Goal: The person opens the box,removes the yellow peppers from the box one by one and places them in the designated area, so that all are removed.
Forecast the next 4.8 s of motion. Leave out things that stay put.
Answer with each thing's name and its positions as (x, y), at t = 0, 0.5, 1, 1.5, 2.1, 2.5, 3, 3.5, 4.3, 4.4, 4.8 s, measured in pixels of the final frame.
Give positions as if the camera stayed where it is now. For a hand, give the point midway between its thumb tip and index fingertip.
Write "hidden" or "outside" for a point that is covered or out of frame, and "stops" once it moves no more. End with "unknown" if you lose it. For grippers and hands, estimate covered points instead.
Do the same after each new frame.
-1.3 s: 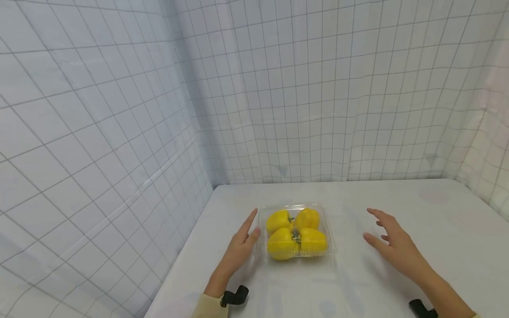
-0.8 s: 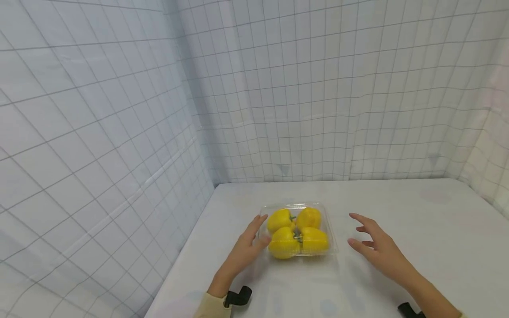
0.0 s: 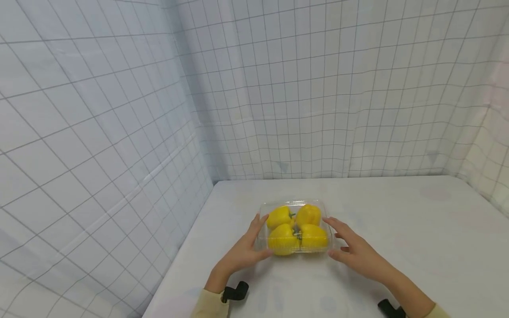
clear plastic clamshell box: (296, 227) (296, 225) (297, 225) (296, 225) (297, 225) (297, 224) (297, 221) (296, 220) (296, 216) stops
left hand: (263, 232) (256, 233) (256, 232) (255, 232) (256, 226) (254, 221) (253, 210) (253, 204) stops
right hand: (316, 234) (317, 235) (317, 233) (317, 233) (318, 232) (320, 226) (321, 218) (321, 212) (319, 207) stops

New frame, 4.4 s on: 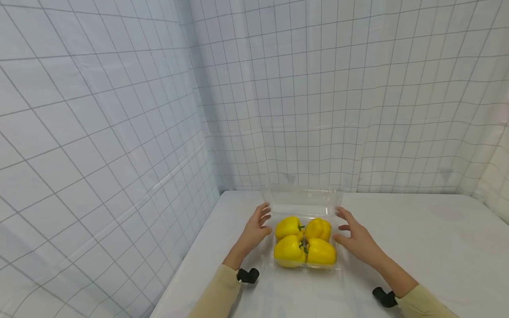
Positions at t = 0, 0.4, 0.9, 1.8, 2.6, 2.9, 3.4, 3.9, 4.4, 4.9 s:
right hand: (326, 220) (325, 219) (324, 217) (325, 215) (323, 219) (323, 219) (321, 220) (319, 222) (315, 228) (310, 234)

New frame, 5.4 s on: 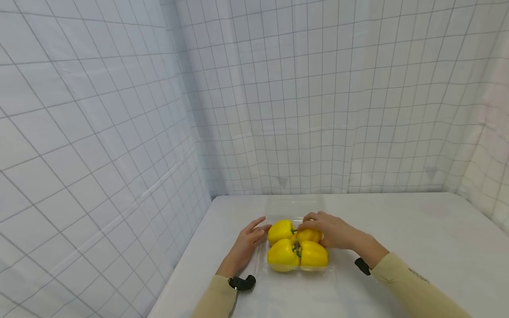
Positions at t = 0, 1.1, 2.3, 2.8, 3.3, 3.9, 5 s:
yellow bell pepper: (309, 234) (312, 228) (325, 221) (331, 222) (336, 221) (346, 223) (363, 236)
right hand: (300, 237) (303, 231) (311, 223) (317, 224) (326, 224) (340, 229) (350, 235)

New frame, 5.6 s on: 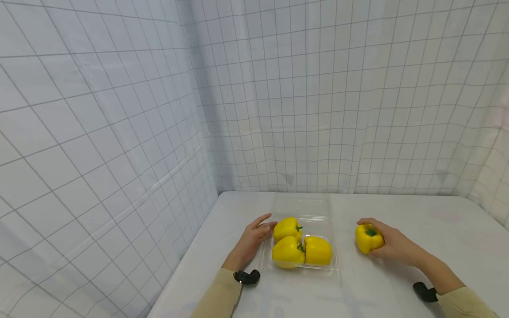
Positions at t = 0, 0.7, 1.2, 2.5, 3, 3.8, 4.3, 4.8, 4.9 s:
right hand: (354, 238) (357, 231) (354, 224) (309, 232) (299, 241) stops

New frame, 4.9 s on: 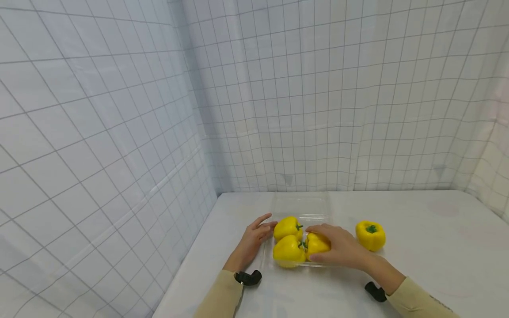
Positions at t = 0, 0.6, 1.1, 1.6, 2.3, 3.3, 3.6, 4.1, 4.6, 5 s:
yellow bell pepper: (319, 246) (319, 243) (322, 240) (330, 236) (343, 236) (373, 245) (378, 251) (378, 260) stops
left hand: (262, 220) (263, 220) (262, 221) (262, 221) (261, 222) (258, 230) stops
right hand: (299, 243) (300, 241) (303, 237) (311, 234) (326, 234) (361, 241) (368, 247) (367, 256) (373, 261) (372, 259)

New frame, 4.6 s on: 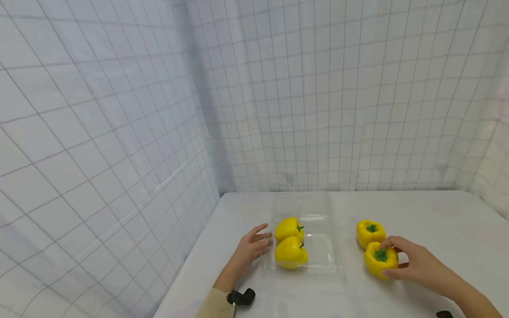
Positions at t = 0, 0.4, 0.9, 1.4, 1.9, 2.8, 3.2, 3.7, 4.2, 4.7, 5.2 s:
right hand: (373, 260) (372, 258) (372, 257) (372, 256) (372, 253) (352, 239) (337, 237) (313, 236) (296, 238) (287, 243) (283, 244)

